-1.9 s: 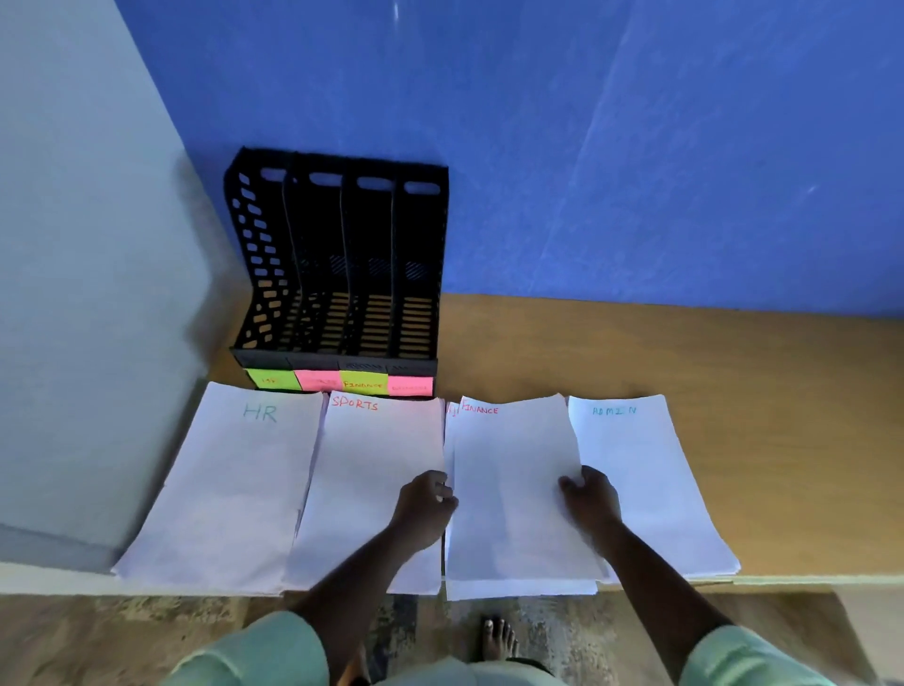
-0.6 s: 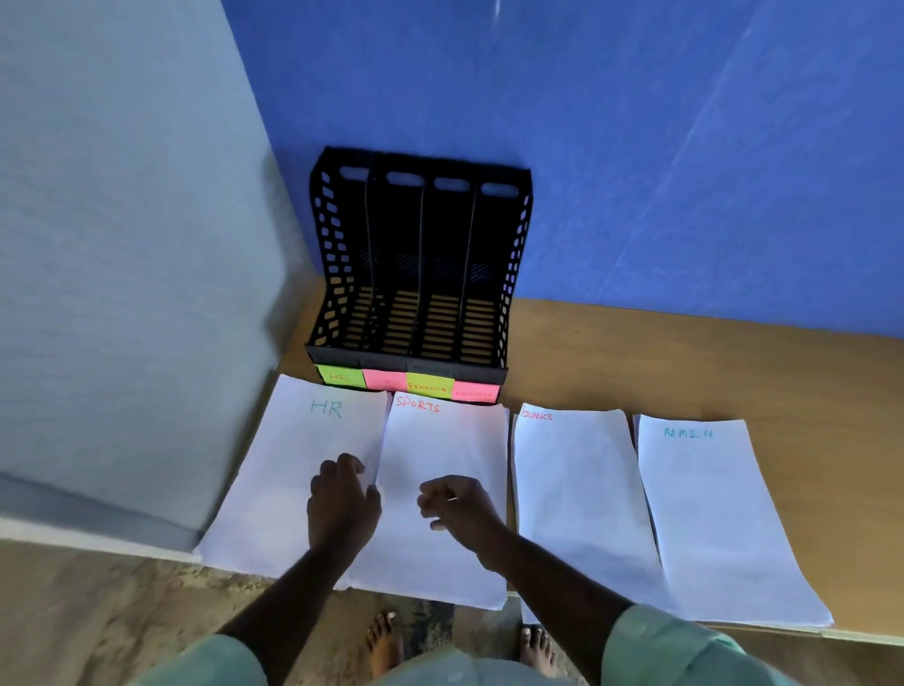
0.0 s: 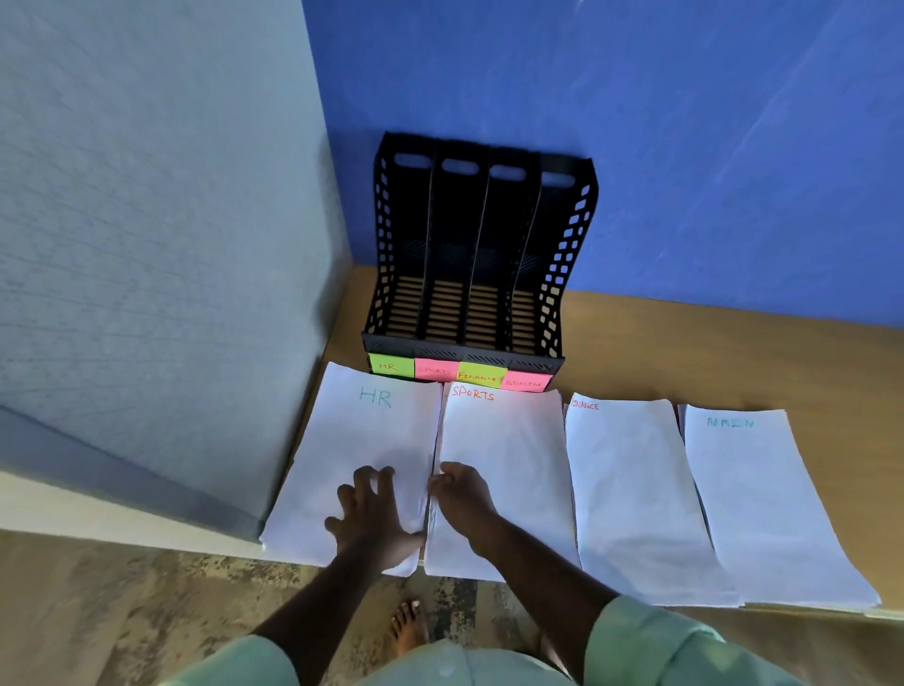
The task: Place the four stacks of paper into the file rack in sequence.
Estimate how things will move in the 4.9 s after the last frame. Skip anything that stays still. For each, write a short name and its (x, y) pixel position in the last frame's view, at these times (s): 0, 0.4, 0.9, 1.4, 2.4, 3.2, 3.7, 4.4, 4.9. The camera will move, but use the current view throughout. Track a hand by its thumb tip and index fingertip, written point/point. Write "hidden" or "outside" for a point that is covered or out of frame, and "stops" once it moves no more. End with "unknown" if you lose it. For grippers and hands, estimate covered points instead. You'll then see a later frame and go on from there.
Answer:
paper stack marked HR: (357, 464) (355, 463) (351, 463) (388, 451) (541, 402) (538, 367) (493, 296) (443, 216) (419, 239)
left hand: (435, 531)/(390, 473) (430, 520)/(389, 470) (429, 518)/(387, 474) (337, 432)/(318, 420) (490, 417)/(488, 403) (507, 395)/(499, 376) unknown
right hand: (435, 483)/(425, 485) (419, 485)/(412, 487) (388, 475)/(404, 475) (458, 476)/(443, 453) (589, 423)/(585, 406) (560, 353)/(565, 332) unknown

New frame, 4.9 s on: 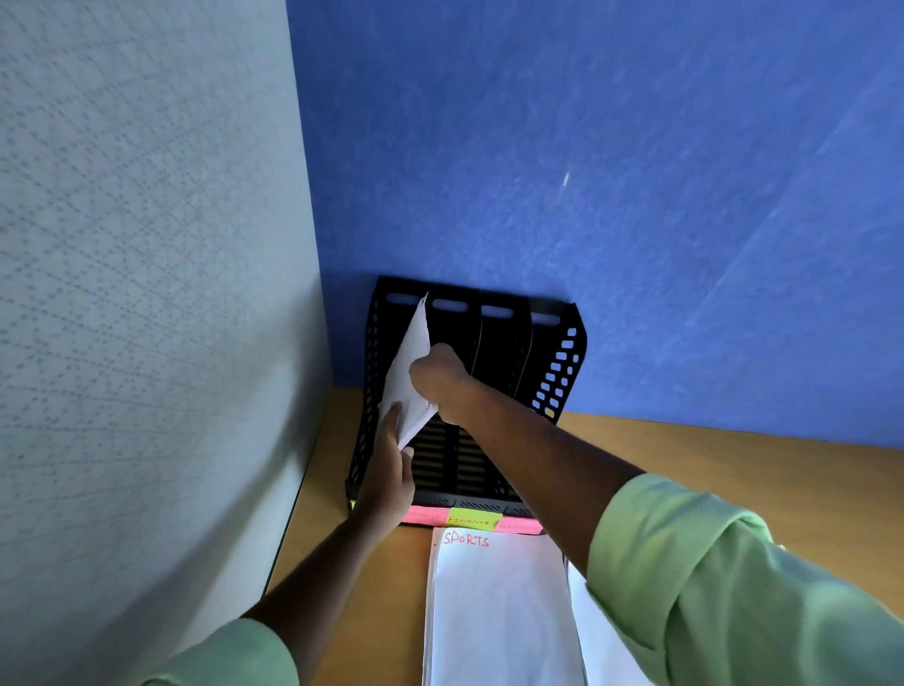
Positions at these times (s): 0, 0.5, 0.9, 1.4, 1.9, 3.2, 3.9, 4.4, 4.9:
paper stack marked HR: (407, 379) (400, 388) (400, 395) (397, 408) stops
paper stack marked SPORTS: (501, 615) (501, 615) (501, 615) (501, 615) (492, 654) (509, 530) (512, 541) (505, 543) (497, 593)
left hand: (404, 453)/(397, 408) (386, 460)/(376, 418) (376, 494)/(353, 443) (411, 644)/(392, 601) (453, 660)/(434, 647) (478, 575)/(477, 559) (448, 581)/(411, 563) (424, 576)/(420, 579) (428, 627)/(408, 595)
right hand: (421, 378)/(416, 376) (387, 357)/(423, 361) (458, 377)/(451, 395) (548, 595)/(542, 612) outside/(550, 642) (570, 566)/(577, 558) (579, 577)/(582, 568) (624, 576)/(617, 549) (576, 641)/(576, 615)

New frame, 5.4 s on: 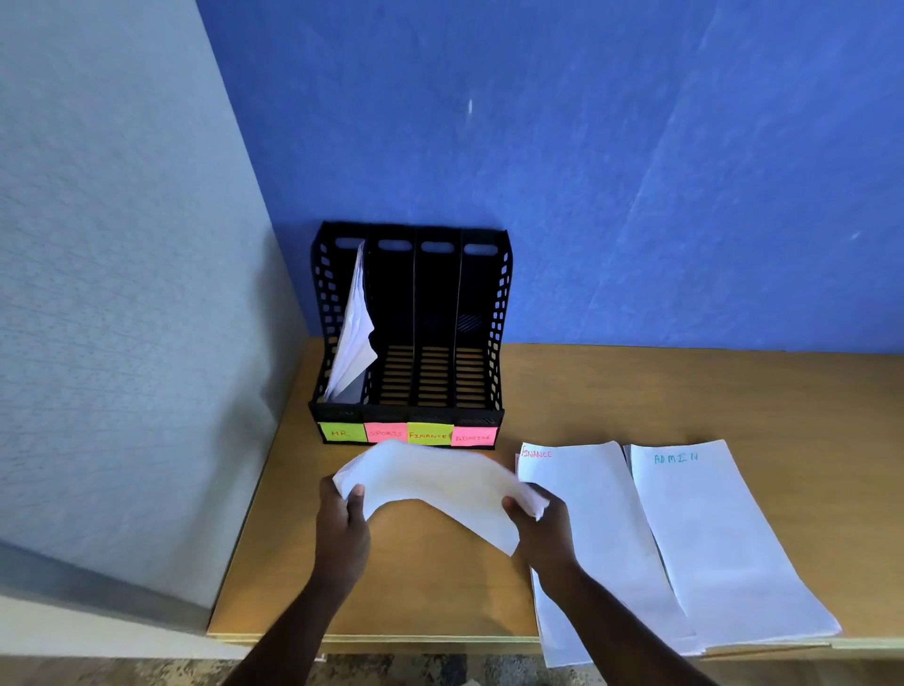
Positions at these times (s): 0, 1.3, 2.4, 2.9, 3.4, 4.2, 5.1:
paper stack marked SPORTS: (441, 481) (431, 521) (422, 459) (427, 466) (467, 425) (452, 298) (405, 282)
left hand: (361, 486)/(356, 477) (319, 493)/(340, 496) (355, 482)/(345, 474) (344, 483)/(342, 476) (376, 423)/(385, 420) (398, 386)/(397, 391) (387, 353)/(387, 361)
right hand: (504, 502)/(509, 496) (501, 531)/(501, 532) (496, 488)/(504, 469) (503, 481)/(504, 469) (529, 423)/(528, 412) (497, 280)/(506, 262) (424, 251)/(418, 240)

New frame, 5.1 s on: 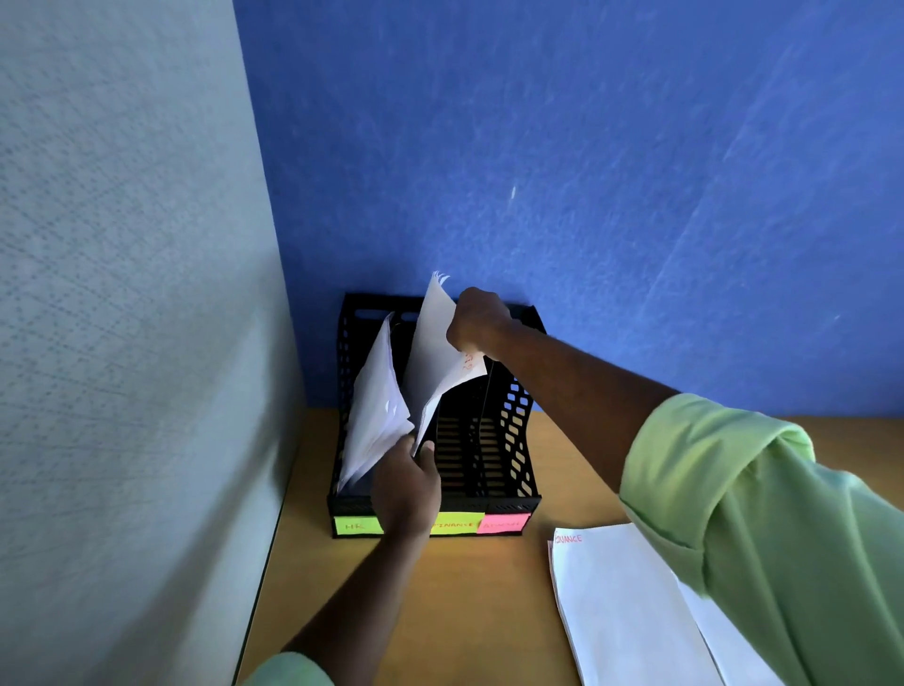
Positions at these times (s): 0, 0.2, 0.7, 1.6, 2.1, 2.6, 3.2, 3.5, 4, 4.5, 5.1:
paper stack marked SPORTS: (438, 361) (438, 365) (426, 377) (439, 403) stops
paper stack marked FINANCE: (626, 611) (626, 611) (626, 611) (626, 611) (626, 611) (637, 654) (633, 642) (621, 579) (638, 529) (606, 531) (610, 524)
left hand: (423, 441)/(421, 449) (414, 434)/(418, 449) (417, 448)/(414, 473) (439, 495)/(431, 507) (512, 588)/(509, 591) (592, 618)/(562, 620) (574, 611)/(560, 588) (575, 576)/(561, 547) (582, 539)/(577, 525) (545, 557)/(548, 560) (571, 544)/(550, 530)
right hand: (468, 333)/(459, 320) (452, 339)/(452, 330) (441, 368)/(448, 365) (527, 395)/(507, 445) (629, 575)/(629, 603) (660, 627)/(666, 592) (657, 608)/(670, 572) (657, 564)/(652, 549) (676, 533)/(675, 510) (658, 560)/(653, 546) (688, 553)/(683, 553)

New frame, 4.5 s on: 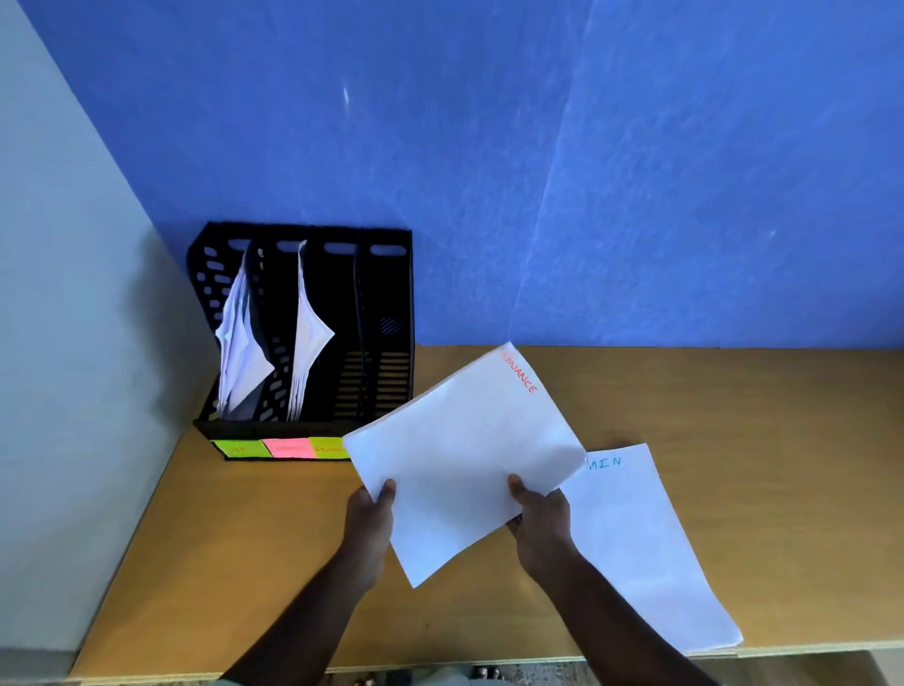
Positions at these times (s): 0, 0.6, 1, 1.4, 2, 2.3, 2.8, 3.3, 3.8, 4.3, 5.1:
paper stack marked FINANCE: (462, 455) (447, 447) (452, 461) (458, 466) (459, 489) (447, 528) (446, 511) (437, 503) (436, 457) (443, 487) (441, 393)
left hand: (393, 478)/(401, 481) (388, 464)/(382, 452) (378, 475)/(373, 470) (372, 474)/(378, 464) (387, 478)/(373, 446) (355, 476)/(392, 494) (371, 507)/(377, 483) (378, 500)/(362, 489) (393, 501)/(367, 480) (350, 489)/(348, 487) (354, 450)/(359, 462)
right hand: (505, 482)/(510, 470) (530, 476)/(523, 476) (520, 492)/(514, 477) (519, 482)/(527, 477) (529, 496)/(517, 505) (522, 514)/(515, 506) (514, 514)/(514, 496) (499, 519)/(520, 477) (482, 507)/(501, 497) (506, 498)/(517, 500) (493, 360)/(493, 359)

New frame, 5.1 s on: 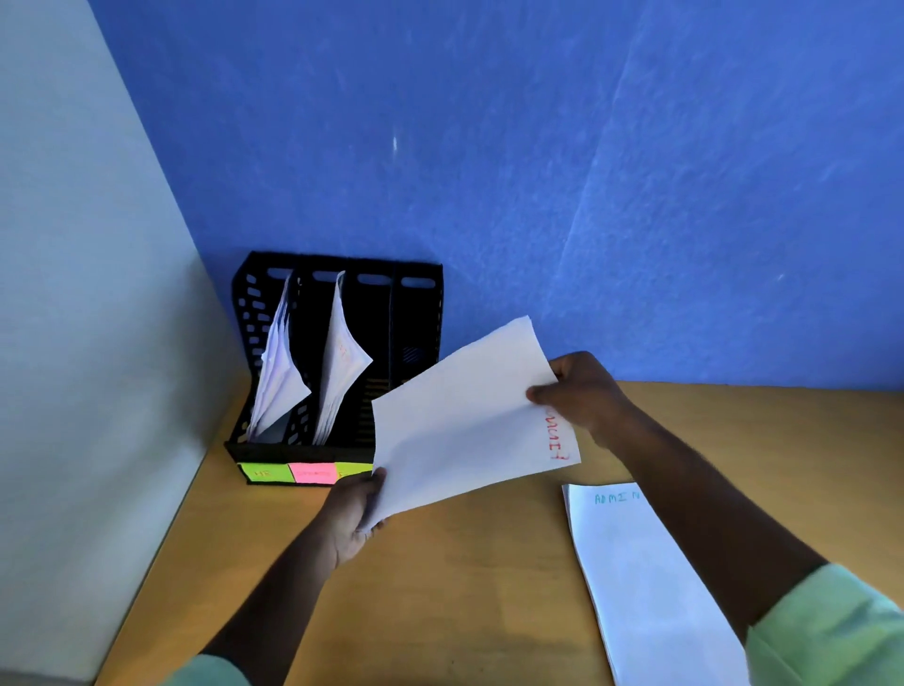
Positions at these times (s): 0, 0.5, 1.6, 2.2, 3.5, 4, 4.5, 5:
paper stack marked FINANCE: (473, 420) (419, 360) (365, 326) (376, 330) (383, 358) stops
paper stack marked ADMIN: (650, 587) (650, 587) (650, 587) (650, 587) (650, 587) (650, 587) (596, 589) (568, 569)
left hand: (386, 475)/(392, 487) (372, 446)/(372, 458) (360, 402)/(359, 413) (370, 397)/(371, 414) (424, 534)/(419, 504) unknown
right hand: (529, 389)/(528, 388) (468, 320)/(464, 326) (369, 302)/(369, 300) (383, 312)/(384, 314) (504, 503)/(504, 531) (631, 535)/(629, 541) (653, 570)/(684, 560) (635, 555)/(628, 539)

